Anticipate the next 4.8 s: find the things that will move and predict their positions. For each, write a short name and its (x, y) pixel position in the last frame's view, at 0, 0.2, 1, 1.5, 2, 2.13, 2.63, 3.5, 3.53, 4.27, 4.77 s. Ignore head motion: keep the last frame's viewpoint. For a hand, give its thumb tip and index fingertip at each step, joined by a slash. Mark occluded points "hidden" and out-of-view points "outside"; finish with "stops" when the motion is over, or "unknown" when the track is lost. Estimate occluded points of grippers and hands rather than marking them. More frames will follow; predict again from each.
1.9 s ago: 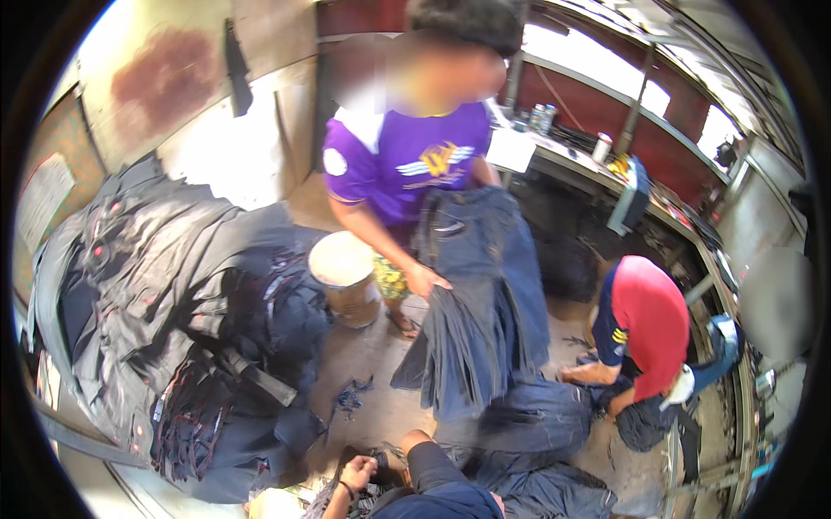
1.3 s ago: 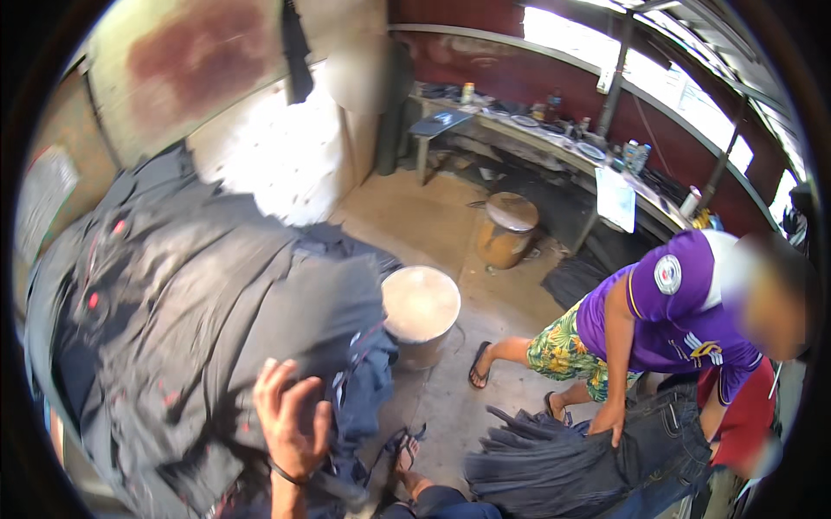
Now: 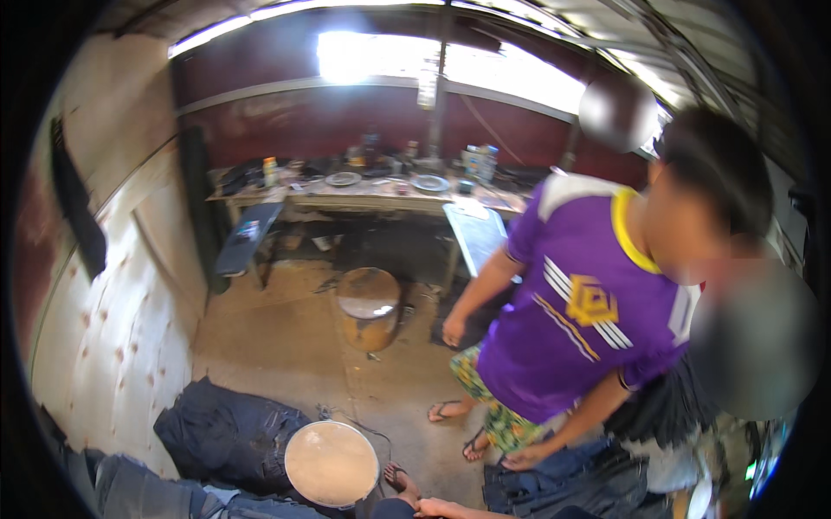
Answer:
white face mask: hidden hidden hidden hidden (473, 210) (473, 210) (473, 210) (475, 217) (474, 217) (474, 200) (503, 206)
left hand: outside outside outside (367, 511)/(363, 514) (427, 334)/(421, 334) (437, 291)/(430, 290) (466, 257)/(455, 258) (429, 238)/(419, 254) (426, 248)/(411, 261) (461, 210)/(460, 215) (483, 221)/(490, 231)
right hand: (410, 518)/(414, 514) outside outside (501, 383)/(502, 386) (513, 302)/(509, 313) (513, 282)/(505, 294) (502, 274)/(507, 283) (455, 222)/(459, 223) (455, 223)/(459, 223) (504, 194)/(509, 195) (529, 193)/(533, 193)

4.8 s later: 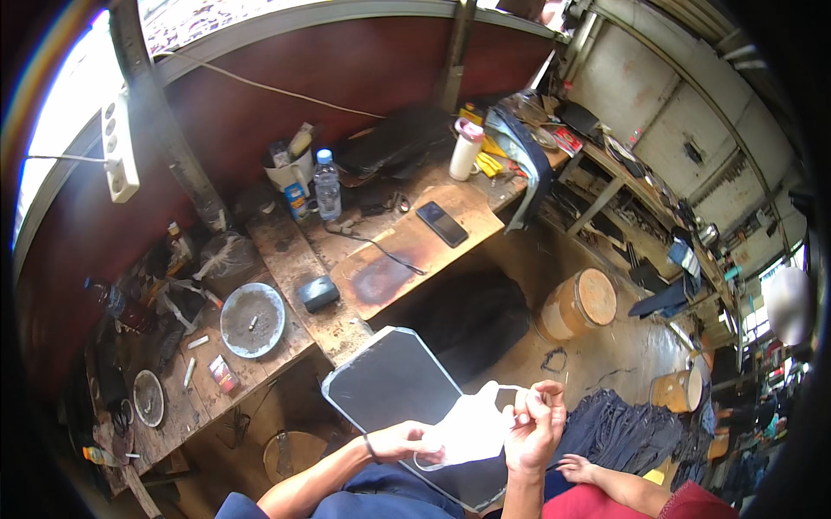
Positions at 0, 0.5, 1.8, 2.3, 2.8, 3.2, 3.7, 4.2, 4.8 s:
white face mask: (470, 428) (453, 378) hidden hidden hidden hidden hidden hidden hidden
left hand: (435, 446)/(450, 441) (436, 343)/(431, 355) unknown
right hand: (531, 399)/(538, 386) (493, 350)/(485, 348) unknown

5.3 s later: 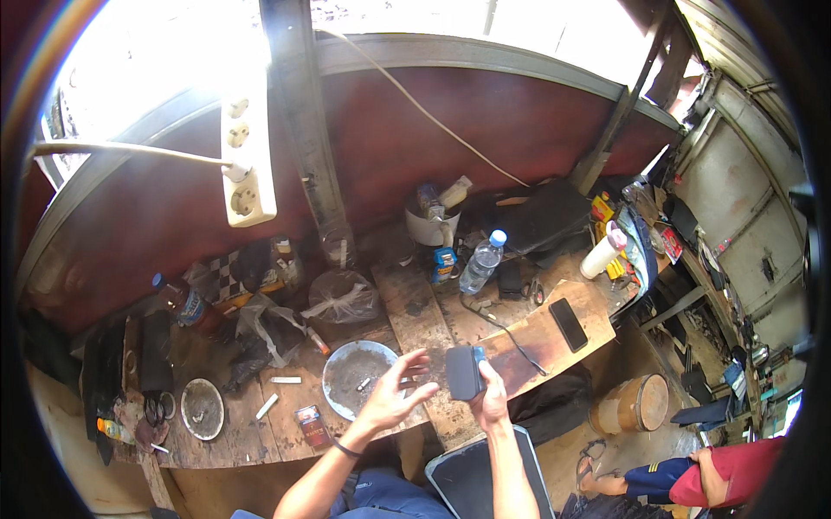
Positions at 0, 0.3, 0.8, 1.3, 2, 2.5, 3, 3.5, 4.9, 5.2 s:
small dark portable speaker: (465, 372) (464, 384) (429, 391) (432, 338) stops
black padded board: (540, 217) (540, 217) (540, 217) (540, 217) (535, 218) (537, 221) (557, 226) (551, 229) hidden hidden
left hand: (433, 388)/(422, 353) (457, 380)/(456, 362) (404, 362)/(423, 363) (468, 461)/(470, 445) (501, 463)/(506, 447) (498, 463)/(503, 448) (501, 462)/(506, 449) (500, 462)/(506, 448) (521, 469)/(514, 456) (515, 465)/(511, 453)
right hand: (482, 362)/(462, 355) (483, 378)/(463, 369) (431, 384)/(440, 366) (436, 347)/(459, 325) (537, 239)/(537, 256) (525, 234)/(538, 253) (561, 239)/(556, 244) (553, 244)/(555, 257) (520, 516)/(526, 509) outside

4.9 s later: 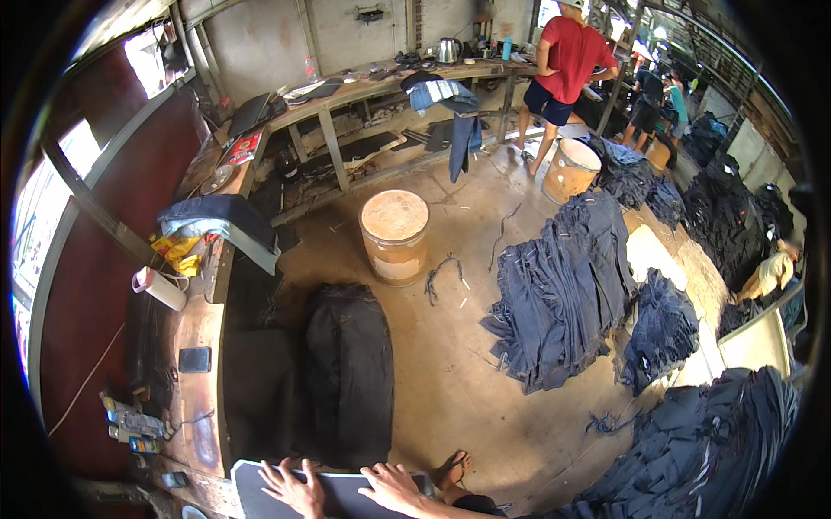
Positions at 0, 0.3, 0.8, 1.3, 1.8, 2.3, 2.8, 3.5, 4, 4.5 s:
left hand: (306, 465)/(291, 464) (299, 469)/(285, 467) (297, 467)/(282, 470) (324, 443)/(311, 452) (409, 345)/(406, 356) (346, 305)/(347, 316) (361, 323)/(368, 336) (371, 373)/(378, 382) (339, 506)/outside (337, 503)/outside
right hand: (361, 486)/(368, 469) (400, 484)/(407, 469) (402, 481)/(405, 474) (489, 345)/(495, 347) (498, 295)/(502, 298) (431, 260)/(437, 260) (385, 238)/(388, 237) (348, 293)/(349, 293) (351, 345)/(352, 345) (321, 501)/(296, 501)

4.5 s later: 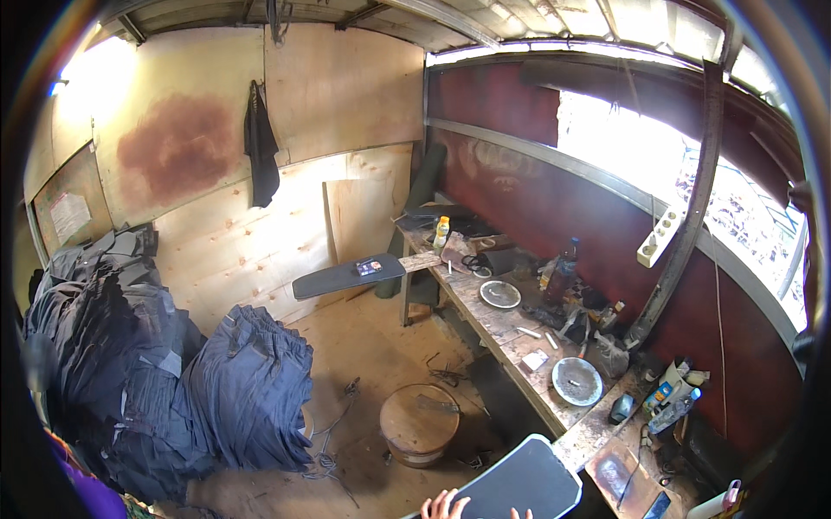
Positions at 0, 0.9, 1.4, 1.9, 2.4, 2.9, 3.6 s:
left hand: outside/(465, 500) (389, 435)/(386, 433) (395, 420)/(391, 420) (382, 394)/(378, 394) (433, 429)/(436, 429) (463, 515)/(491, 506) (465, 506)/(495, 493)
right hand: outside/(518, 510) (488, 506)/(514, 511) (471, 508)/(495, 512) (461, 511)/outside (462, 493)/(489, 508) outside outside

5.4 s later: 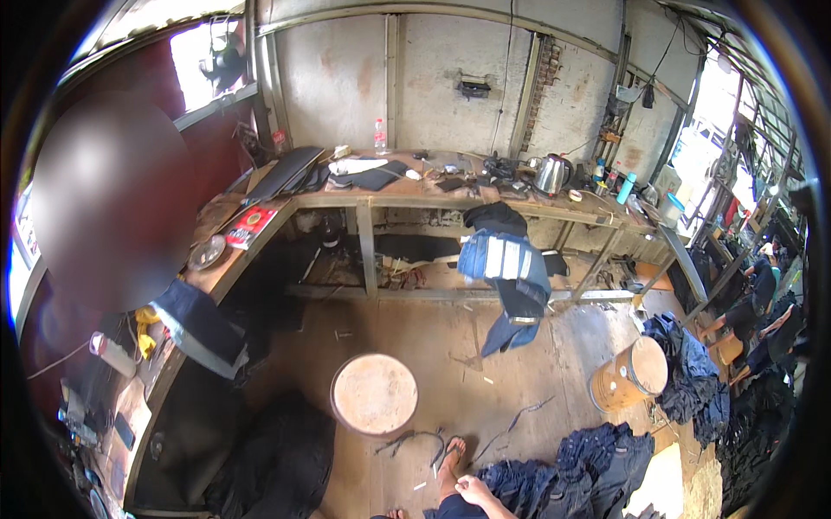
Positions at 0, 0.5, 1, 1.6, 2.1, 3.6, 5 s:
long dark gray padded board: (284, 173) (284, 173) (284, 173) (284, 173) (283, 173) (376, 159) (362, 168)
wide dark gray padded board: hidden (303, 177) (303, 177) (303, 177) (303, 177) (298, 165) (229, 202)
left hand: (372, 502)/(365, 501) (385, 460)/(378, 467) (368, 415)/(366, 424) (309, 261)/(309, 265) (260, 213)/(257, 225) (312, 169)/(307, 176) (216, 218)/(216, 220)
right hand: (453, 487)/(459, 483) (542, 352)/(552, 345) (443, 274)/(442, 267) (340, 208)/(340, 210) (306, 171)/(312, 177) (391, 131)/(392, 135) (378, 140)/(380, 145)

